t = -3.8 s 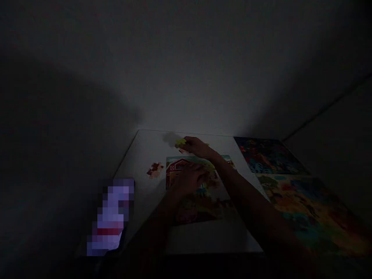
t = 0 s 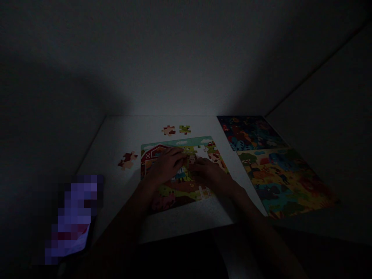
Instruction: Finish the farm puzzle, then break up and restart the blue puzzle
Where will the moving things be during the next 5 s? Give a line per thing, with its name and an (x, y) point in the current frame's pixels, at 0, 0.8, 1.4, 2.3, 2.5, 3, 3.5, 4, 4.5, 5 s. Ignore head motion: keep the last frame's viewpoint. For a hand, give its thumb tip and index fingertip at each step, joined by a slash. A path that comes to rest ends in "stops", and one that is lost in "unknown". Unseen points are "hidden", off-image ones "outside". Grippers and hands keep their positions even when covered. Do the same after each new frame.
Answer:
green puzzle piece: (185, 129) (185, 129) (185, 129) (195, 127) (206, 133) (201, 141) (202, 141) (213, 135) (205, 142) (202, 145)
left hand: (182, 159)/(188, 156) (183, 163)/(187, 160) (182, 161)/(183, 153) stops
right hand: (193, 176)/(187, 174) (190, 184)/(186, 170) (188, 205)/(190, 180) (193, 129)/(193, 122) (205, 130)/(207, 129) (203, 141)/(201, 135) (205, 141)/(203, 135) (218, 131)/(218, 127) (207, 140)/(205, 134) (203, 145)/(198, 141)

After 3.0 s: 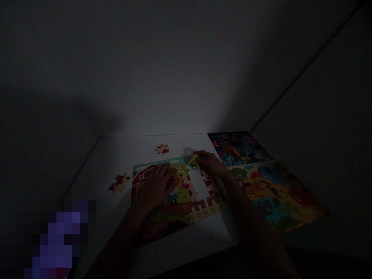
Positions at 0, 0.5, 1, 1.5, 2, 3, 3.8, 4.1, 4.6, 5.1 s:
green puzzle piece: (194, 160) (194, 160) (205, 152) (197, 160) (194, 164) (190, 165) (192, 165) (194, 167) (194, 167) hidden
left hand: (174, 181)/(175, 172) (174, 181)/(176, 172) (175, 180)/(175, 171) (174, 181)/(175, 172) (174, 181)/(175, 172) (175, 180)/(175, 172) (174, 180)/(175, 172) (174, 181)/(175, 172) (173, 181)/(175, 172) (192, 174)/(196, 168)
right hand: (195, 159)/(193, 154) (197, 160)/(195, 153) (208, 149)/(209, 145) (199, 159)/(197, 152) (196, 163)/(190, 159) (190, 167)/(185, 166) (192, 163)/(188, 163) (198, 166)/(194, 165) (197, 163)/(195, 162) (200, 159)/(197, 157)

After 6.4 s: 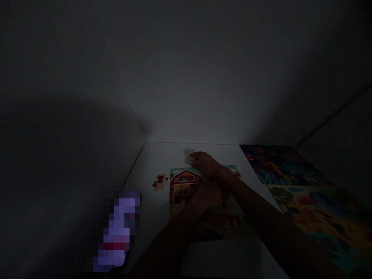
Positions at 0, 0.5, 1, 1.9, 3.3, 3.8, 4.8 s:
pink puzzle piece with dark brown spots: (160, 182) (155, 184) (204, 169) (236, 177) (218, 187) (229, 185) (222, 189)
left hand: (226, 189)/(230, 185) (220, 186)/(231, 182) (219, 177)/(216, 172) (205, 182)/(215, 181) (208, 182)/(216, 181) stops
right hand: (191, 165)/(187, 157) (151, 190)/(157, 177) (201, 168)/(203, 161) (233, 179)/(231, 179) (219, 184)/(216, 185) (229, 189)/(224, 182) (224, 189)/(229, 187)

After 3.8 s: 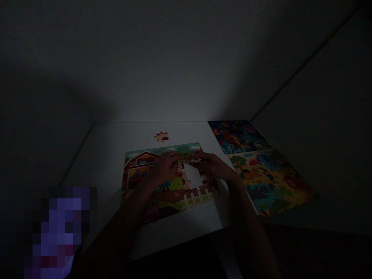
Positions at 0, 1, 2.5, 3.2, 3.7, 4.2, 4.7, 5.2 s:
pink puzzle piece with dark brown spots: (195, 161) (189, 166) (191, 169) (191, 170) hidden hidden hidden hidden
peach puzzle piece with brown patch: (161, 137) (161, 137) (161, 137) (161, 137) (160, 137) (169, 134) (197, 155) (195, 170)
left hand: (175, 161)/(184, 159) (175, 162)/(184, 160) (184, 167)/(187, 165) (184, 169)/(187, 165) (184, 170)/(187, 165) (180, 168)/(186, 165) stops
right hand: (195, 165)/(190, 160) (191, 166)/(195, 163) (194, 164)/(192, 166) (193, 165)/(192, 166) (166, 142)/(161, 135) (166, 135)/(170, 131) (196, 153)/(202, 152) (193, 174)/(192, 168)

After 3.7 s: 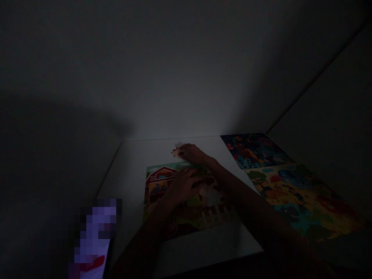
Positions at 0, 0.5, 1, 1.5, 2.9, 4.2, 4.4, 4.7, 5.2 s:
peach puzzle piece with brown patch: (177, 152) (185, 150) (214, 170) (213, 185) (212, 196) hidden hidden hidden hidden
farm puzzle: (187, 197) (187, 197) (187, 197) (187, 197) (187, 197) (187, 197) (186, 194) (184, 195) (203, 213)
left hand: (201, 186)/(204, 180) (197, 183)/(203, 180) (197, 182)/(204, 179) (197, 182)/(203, 179) (198, 181)/(203, 178) (198, 181)/(204, 178) (198, 181)/(203, 178) (200, 184)/(203, 178) (215, 196)/(219, 186)
right hand: (182, 157)/(178, 150) (183, 150)/(186, 147) (214, 168)/(219, 167) (211, 189)/(210, 184) (213, 190)/(208, 186) (209, 213)/(209, 190) (207, 213)/(210, 190) (207, 213)/(211, 190) (227, 231)/(230, 205)

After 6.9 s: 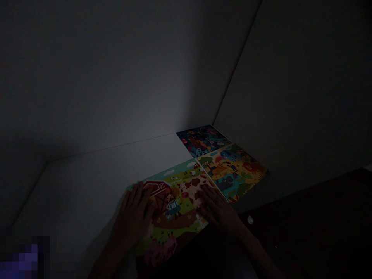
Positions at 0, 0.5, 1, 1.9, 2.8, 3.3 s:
dark blue puzzle: (202, 140) (202, 140) (202, 140) (202, 140) (196, 143) (177, 149)
left hand: (152, 203)/(151, 189) (153, 203)/(153, 189) (153, 205)/(153, 191) (144, 209)/(145, 195) (146, 209)/(149, 200) (145, 210)/(148, 197)
right hand: (202, 210)/(198, 191) (205, 209)/(200, 192) (204, 210)/(199, 192) (204, 183)/(200, 168) (193, 142)/(200, 139) (171, 148)/(182, 143)

